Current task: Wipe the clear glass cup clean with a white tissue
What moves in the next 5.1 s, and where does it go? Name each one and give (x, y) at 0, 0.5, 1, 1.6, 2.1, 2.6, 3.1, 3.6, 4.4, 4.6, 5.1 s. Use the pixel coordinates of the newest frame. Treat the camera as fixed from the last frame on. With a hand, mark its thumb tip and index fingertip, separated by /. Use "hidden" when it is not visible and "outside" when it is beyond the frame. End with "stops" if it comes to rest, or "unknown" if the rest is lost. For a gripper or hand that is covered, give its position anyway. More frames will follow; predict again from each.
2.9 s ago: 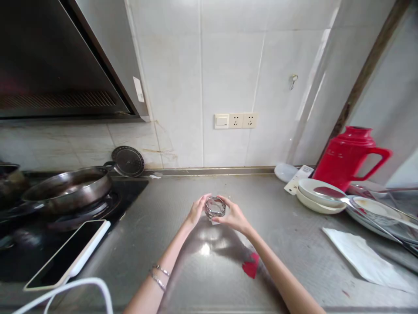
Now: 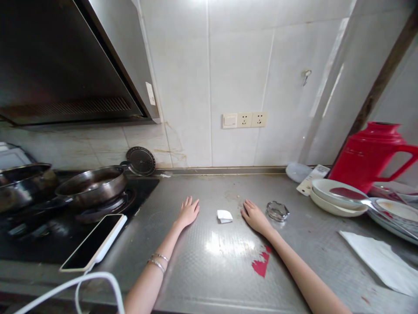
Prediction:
clear glass cup: (277, 212) (277, 212) (279, 211) (279, 209) (239, 193) (190, 202) (189, 207) (190, 207) (193, 207) stops
left hand: (199, 206)/(198, 200) (227, 206)/(223, 193) (276, 223)/(265, 206) (280, 223)/(274, 207) (235, 206)/(232, 188) (186, 214)/(186, 197) (185, 220)/(185, 202) (182, 217)/(184, 199) (203, 198)/(204, 198) (211, 205)/(211, 204) (218, 219)/(219, 219)
right hand: (243, 211)/(242, 204) (282, 199)/(281, 183) (287, 223)/(286, 201) (281, 220)/(278, 203) (238, 203)/(239, 189) (190, 213)/(193, 197) (189, 218)/(192, 202) (192, 219)/(195, 198) (222, 211)/(216, 207) (221, 205)/(216, 198) (225, 202)/(223, 193)

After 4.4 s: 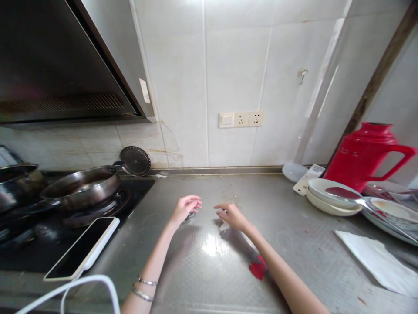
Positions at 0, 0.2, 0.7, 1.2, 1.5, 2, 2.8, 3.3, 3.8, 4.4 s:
clear glass cup: (190, 214) (190, 214) (190, 214) (190, 214) (190, 214) (185, 210) (186, 207) (212, 204) (228, 214) (229, 214)
small folded white tissue: (224, 226) (216, 214) (215, 213) (200, 224) (189, 219) (189, 218) (187, 216) (212, 213) (228, 224) (229, 225)
left hand: (198, 200)/(200, 200) (207, 207)/(207, 206) (214, 221)/(215, 221) (193, 224)/(193, 229) (180, 219)/(179, 224) (184, 224)/(184, 206) (186, 221)/(188, 202) (211, 219)/(211, 197) (227, 231)/(225, 206) (227, 231)/(225, 206)
right hand: (218, 213)/(213, 209) (217, 206)/(213, 199) (222, 204)/(219, 194) (210, 219)/(210, 219) (199, 217)/(197, 218) (194, 222)/(192, 200) (190, 222)/(187, 203) (216, 218)/(212, 196) (231, 230)/(227, 206) (233, 230)/(227, 207)

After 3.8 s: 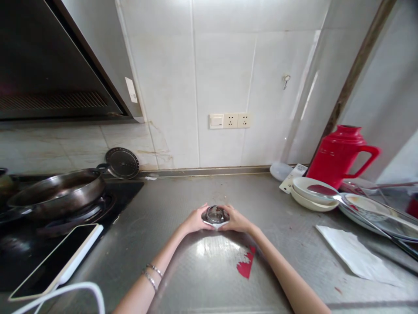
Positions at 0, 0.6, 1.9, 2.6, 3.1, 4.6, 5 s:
small folded white tissue: (216, 225) (217, 226) (212, 218) (219, 209) (225, 200) (214, 210) (215, 213)
left hand: (215, 232)/(214, 208) (215, 232)/(214, 207) (212, 211)/(213, 203) (217, 213)/(216, 207) (215, 217)/(208, 198) (221, 222)/(212, 200) (220, 225)/(211, 203)
right hand: (219, 232)/(216, 207) (221, 231)/(216, 209) (222, 209)/(224, 211) (220, 207)/(220, 209) (228, 198)/(227, 201) (225, 214)/(215, 210) (230, 223)/(212, 211)

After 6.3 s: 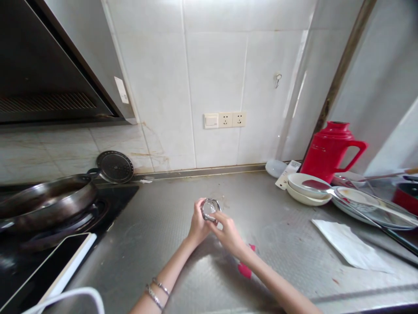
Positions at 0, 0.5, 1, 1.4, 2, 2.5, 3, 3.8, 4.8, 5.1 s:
small folded white tissue: (213, 213) (213, 207) (211, 218) (209, 218) (213, 217) (213, 222) (206, 222) (211, 221) (210, 220) (209, 225)
left hand: (215, 219)/(204, 200) (206, 209)/(205, 199) unknown
right hand: (210, 222)/(206, 222) (217, 216)/(211, 216) (219, 223)/(213, 224) (220, 231)/(207, 222) (221, 221)/(216, 224) (221, 224)/(218, 227) (208, 228)/(204, 225) (219, 224)/(214, 225) (218, 224)/(211, 225) (220, 227)/(211, 227)

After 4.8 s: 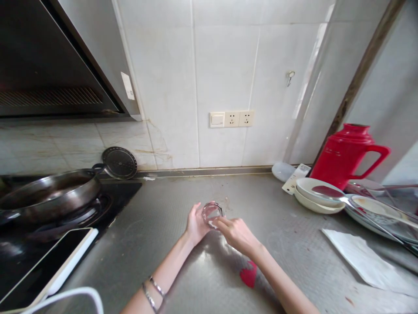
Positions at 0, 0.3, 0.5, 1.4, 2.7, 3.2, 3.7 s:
small folded white tissue: (212, 223) (211, 228) (214, 232) (209, 220) (207, 220) (206, 218) (206, 212)
left hand: (202, 204)/(213, 203) (206, 205)/(217, 212) (204, 205)/(214, 209) (204, 204)/(212, 211) unknown
right hand: (220, 228)/(213, 228) (222, 231)/(213, 231) (219, 237)/(208, 235) (212, 237)/(206, 229) (210, 228)/(207, 227) (208, 225)/(204, 225) (209, 211)/(206, 222)

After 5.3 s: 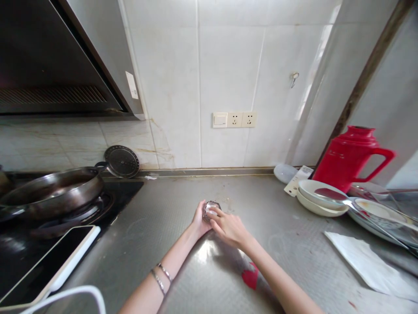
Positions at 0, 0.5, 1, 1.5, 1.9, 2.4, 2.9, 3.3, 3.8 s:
clear glass cup: (211, 211) (211, 211) (213, 213) (214, 213) (212, 212) (215, 215) (217, 218) (214, 214) (208, 211)
small folded white tissue: (209, 208) (208, 210) (212, 213) (213, 213) (226, 201) (226, 198) (213, 204) stops
left hand: (207, 201)/(213, 206) (205, 200)/(214, 205) (208, 202)/(216, 207) (208, 201)/(217, 207) (205, 200)/(217, 206) (209, 203)/(223, 210) (211, 203)/(225, 214) (209, 201)/(222, 210) (202, 200)/(212, 203)
right hand: (212, 221)/(205, 215) (214, 217)/(207, 222) (213, 218)/(212, 220) (214, 217)/(213, 222) (231, 196)/(226, 198) (232, 194)/(224, 195) (222, 208)/(214, 204) (224, 210)/(214, 207) (221, 216)/(210, 210)

